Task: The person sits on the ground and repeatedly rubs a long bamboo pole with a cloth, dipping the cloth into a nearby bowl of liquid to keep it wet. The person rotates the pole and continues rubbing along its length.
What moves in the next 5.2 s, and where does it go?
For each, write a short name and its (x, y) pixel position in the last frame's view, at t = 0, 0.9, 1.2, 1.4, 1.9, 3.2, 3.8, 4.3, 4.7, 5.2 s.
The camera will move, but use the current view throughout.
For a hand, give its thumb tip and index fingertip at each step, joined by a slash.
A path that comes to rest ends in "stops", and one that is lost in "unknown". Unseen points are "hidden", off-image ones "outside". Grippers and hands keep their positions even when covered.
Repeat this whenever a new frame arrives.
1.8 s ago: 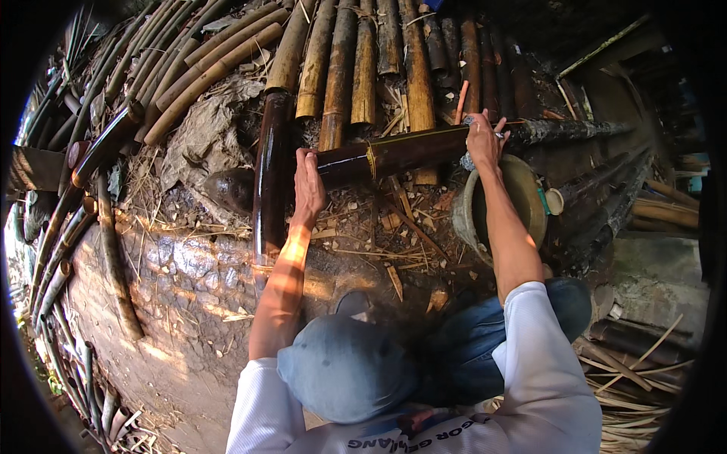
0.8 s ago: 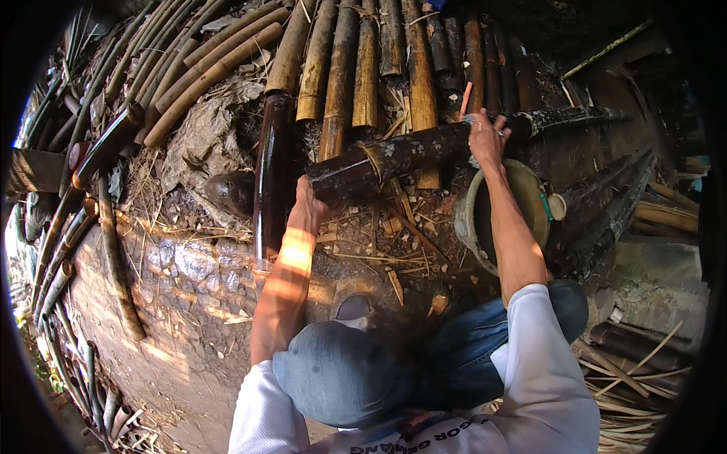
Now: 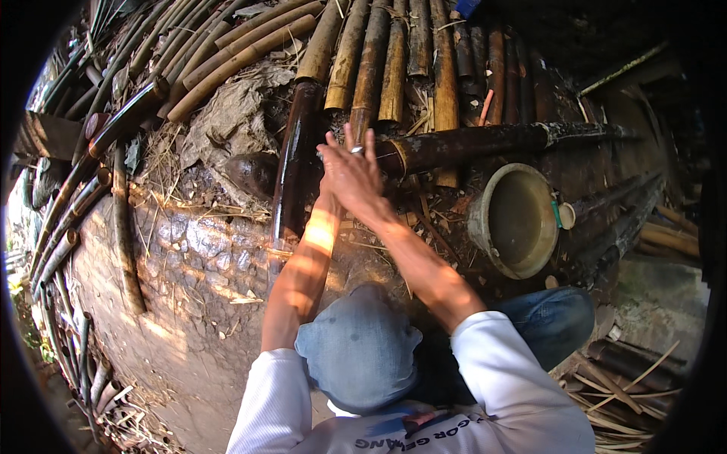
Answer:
long dark bamboo pole: (477, 143) (476, 144) (478, 142) (481, 156) (494, 155) (482, 152) (482, 151) (487, 150) (436, 158) (406, 166)
crumpled scrubbing cloth: hidden hidden hidden hidden (451, 189) (510, 218) (345, 168) (390, 169) (423, 172) (460, 175)
left hand: (335, 157)/(348, 149) (329, 147)/(358, 146) (335, 145)/(360, 147) (342, 165)/(365, 166) (342, 166)/(366, 168) (338, 160)/(354, 162) (321, 156)/(349, 162) (368, 206)/(350, 159) (283, 227)/(265, 182) (268, 237)/(245, 193)
right hand: (338, 157)/(336, 140) (354, 147)/(353, 129) (366, 146)/(366, 138) (384, 158)/(384, 142) (441, 144)/(440, 135) (503, 211)/(514, 209) (347, 175)/(351, 157) (383, 162)/(380, 152) (380, 149)/(384, 133) (444, 131)/(441, 130)

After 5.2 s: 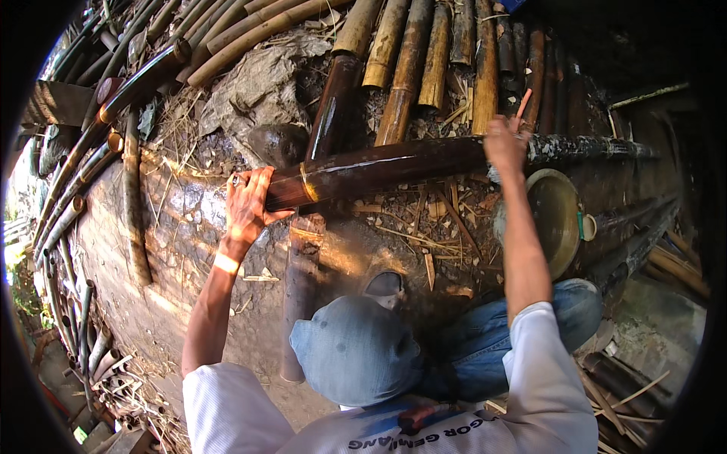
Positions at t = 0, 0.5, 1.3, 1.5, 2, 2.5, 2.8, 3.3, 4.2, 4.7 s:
long dark bamboo pole: (443, 157) (441, 167) (454, 151) (452, 149) (473, 144) (473, 150) (449, 157) (486, 152) (490, 147) (490, 147)
crumpled scrubbing cloth: (495, 173) (485, 179) hidden hidden hidden (397, 157) (501, 172) (442, 176) (424, 150) (412, 163)
left hand: (291, 215)/(271, 167) (290, 223)/(272, 180) (277, 200)/(266, 156) (277, 196)/(266, 147) (289, 196)/(269, 149) (284, 204)/(268, 161) (295, 208)/(275, 166) (292, 202)/(274, 161) (415, 156)/(423, 150) (383, 147)/(398, 141)
right hand: (485, 126)/(481, 124) (470, 130)/(469, 133) (345, 143)/(350, 125) (324, 153)/(328, 125) (321, 155)/(324, 140) (356, 155)/(357, 137) (487, 123)/(492, 124) (437, 130)/(447, 123) (432, 155)/(432, 148) (433, 185)/(432, 170)

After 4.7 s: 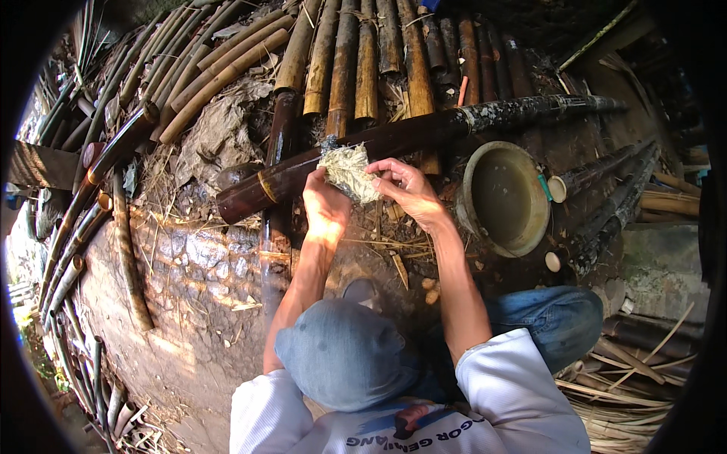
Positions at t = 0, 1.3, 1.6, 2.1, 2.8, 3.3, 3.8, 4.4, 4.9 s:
long dark bamboo pole: (409, 135) (409, 135) (409, 133) (415, 129) (387, 171) (388, 174) (391, 169) (395, 167) (395, 175)
crumpled scrubbing cloth: (349, 170) (388, 157) (486, 172) (501, 190) (271, 194) (380, 143) (468, 112) hidden hidden
left hand: (321, 162)/(335, 154) (384, 185)/(385, 168) (342, 188)/(323, 144) (293, 196)/(286, 150) (215, 268)/(199, 232) (218, 267)/(200, 230) (220, 266)/(201, 227) (219, 264)/(200, 230) (217, 270)/(200, 234)
right hand: (371, 184)/(368, 171) (376, 163)/(401, 145) (489, 156)/(496, 150) (518, 164)/(506, 170) (264, 220)/(267, 194) (365, 161)/(375, 149) (487, 91)/(474, 90) (330, 186)/(333, 176) (327, 184)/(319, 179)

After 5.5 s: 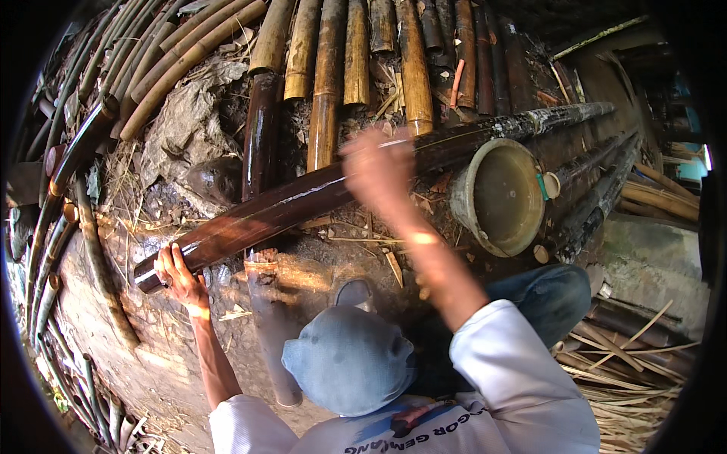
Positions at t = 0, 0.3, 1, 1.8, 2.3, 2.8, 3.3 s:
long dark bamboo pole: (383, 168) (384, 152) (386, 160) (378, 154) (381, 154) (377, 152) (373, 153)
left hand: (195, 272)/(173, 246) (184, 242)/(163, 221) (178, 243)/(164, 213) (178, 247)/(163, 216) (181, 242)/(164, 215) (179, 241)/(163, 213) (207, 251)/(186, 203)
right hand: (361, 154)/(355, 149) (312, 161)/(313, 151) (369, 140)/(364, 132) (301, 160)/(302, 153) (364, 140)/(367, 140) (374, 131)/(372, 131) (431, 108)/(433, 107)

